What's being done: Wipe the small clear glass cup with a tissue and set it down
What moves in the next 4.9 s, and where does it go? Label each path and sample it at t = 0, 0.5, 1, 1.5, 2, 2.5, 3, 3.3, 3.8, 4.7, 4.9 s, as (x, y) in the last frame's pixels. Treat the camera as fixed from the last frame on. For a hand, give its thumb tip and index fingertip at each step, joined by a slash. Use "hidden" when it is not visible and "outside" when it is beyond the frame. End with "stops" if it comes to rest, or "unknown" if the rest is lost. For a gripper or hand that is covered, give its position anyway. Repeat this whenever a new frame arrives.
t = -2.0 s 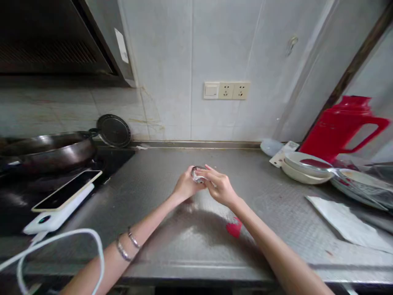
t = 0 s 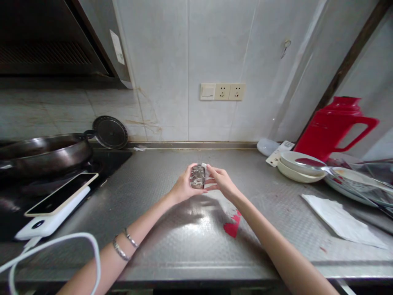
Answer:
small folded white tissue: (204, 166) (203, 169) (209, 168) (204, 170) (198, 183) (206, 166) (200, 175) (206, 165) (199, 179) (208, 164) (205, 163)
left hand: (207, 193)/(199, 165) (208, 196)/(201, 168) (211, 193)/(202, 170) (211, 196)/(205, 171) (208, 191)/(202, 176) (212, 189)/(203, 175) (206, 182)/(201, 174) (211, 190)/(203, 178) (207, 183)/(204, 179) (209, 185)/(200, 171) (206, 184)/(199, 171)
right hand: (206, 166)/(200, 173) (206, 170)/(199, 172) (211, 168)/(205, 170) (206, 173)/(197, 172) (202, 184)/(192, 182) (208, 169)/(201, 166) (205, 179)/(196, 176) (209, 167)/(203, 165) (203, 180)/(193, 178) (210, 164)/(203, 163) (200, 178)/(198, 165)

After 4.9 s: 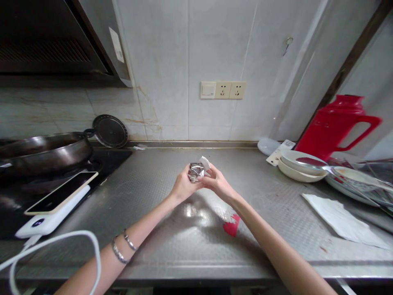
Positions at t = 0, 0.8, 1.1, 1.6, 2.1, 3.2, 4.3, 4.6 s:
small clear glass cup: (196, 173) (199, 177) (199, 177) (197, 176) (201, 183) (197, 175) (198, 174) (193, 172)
small folded white tissue: (204, 162) (202, 164) (203, 163) (204, 167) (198, 175) (200, 176) (205, 163) (202, 172)
left hand: (206, 183)/(199, 170) (209, 192)/(200, 167) (209, 190)/(199, 168) (206, 187)/(197, 169) (208, 192)/(206, 173) (209, 182)/(203, 173) (210, 181)/(202, 176) (205, 175)/(200, 173)
right hand: (199, 176)/(197, 164) (205, 165)/(198, 169) (207, 165)/(202, 171) (208, 168)/(204, 176) (201, 176)/(193, 179) (205, 174)/(197, 175) (211, 166)/(204, 170) (207, 169)/(202, 176)

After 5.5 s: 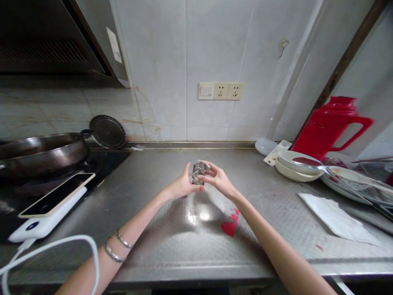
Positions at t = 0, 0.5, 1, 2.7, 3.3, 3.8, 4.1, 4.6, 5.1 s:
small clear glass cup: (198, 173) (198, 178) (200, 179) hidden (195, 176) (198, 181) (193, 171) (198, 176) (199, 175)
small folded white tissue: (204, 164) (204, 165) (199, 168) (192, 180) (200, 168) (192, 172) (190, 177) (199, 164) (202, 161)
right hand: (198, 178)/(198, 163) (205, 166)/(203, 173) (203, 171)/(195, 172) (198, 179)/(191, 178) (203, 173)/(196, 169) (201, 177)/(191, 171) (200, 181)/(189, 179) (205, 166)/(200, 164) (200, 171)/(199, 164)

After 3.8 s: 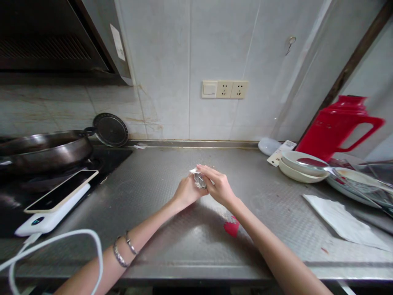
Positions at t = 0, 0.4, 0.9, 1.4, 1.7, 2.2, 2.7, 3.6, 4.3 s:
small clear glass cup: (200, 180) (195, 170) (200, 175) (202, 174) (203, 178) (199, 180) (198, 175) (199, 177) (194, 171)
small folded white tissue: (194, 171) (192, 175) (201, 163) (205, 160) (205, 163) (196, 172) (204, 162) (204, 164) (187, 175)
left hand: (209, 189)/(205, 176) (204, 181)/(201, 177) (210, 186)/(202, 169) (210, 192)/(196, 159) (210, 193)/(202, 167) (206, 189)/(202, 170) (210, 188)/(198, 168) (208, 185)/(195, 165) (186, 164)/(196, 171)
right hand: (204, 176)/(194, 170) (202, 180)/(191, 177) (208, 165)/(202, 163) (202, 170)/(202, 163) (209, 163)/(205, 171) (202, 176)/(194, 173) (210, 167)/(204, 166) (206, 166)/(203, 177) (196, 186)/(189, 175)

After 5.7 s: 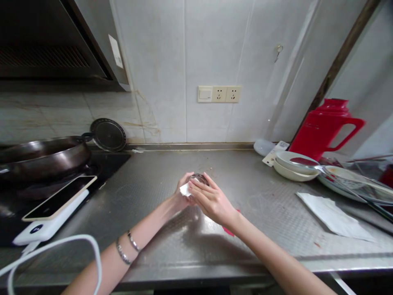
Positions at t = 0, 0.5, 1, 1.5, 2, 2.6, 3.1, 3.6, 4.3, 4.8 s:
small folded white tissue: (185, 189) (189, 192) (192, 194) (193, 198) (217, 167) (207, 172) (211, 185) hidden hidden (210, 172)
left hand: (194, 174)/(200, 182) (196, 175)/(201, 186) (196, 174)/(202, 183) (192, 172)/(201, 179) (190, 167)/(203, 175) (206, 190)/(194, 163) (210, 197)/(196, 163) (210, 196)/(196, 165) (209, 192)/(197, 168) (209, 188)/(195, 172)
right hand: (196, 198)/(186, 191) (199, 200)/(189, 193) (203, 201)/(194, 196) (205, 206)/(193, 199) (223, 168)/(218, 172) (210, 172)/(212, 178) (206, 173)/(202, 174) (203, 172)/(197, 172) (208, 169)/(203, 170) (209, 169)/(203, 170)

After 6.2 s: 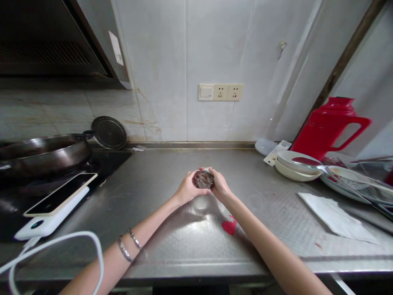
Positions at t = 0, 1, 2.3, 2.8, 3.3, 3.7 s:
small clear glass cup: (203, 180) (201, 177) (197, 175) (202, 176) (198, 174) (203, 176)
left hand: (210, 192)/(203, 172) (209, 187)/(198, 173) (206, 182)/(193, 171) (209, 186)/(201, 170) (207, 182)/(192, 167) (210, 187)/(200, 169)

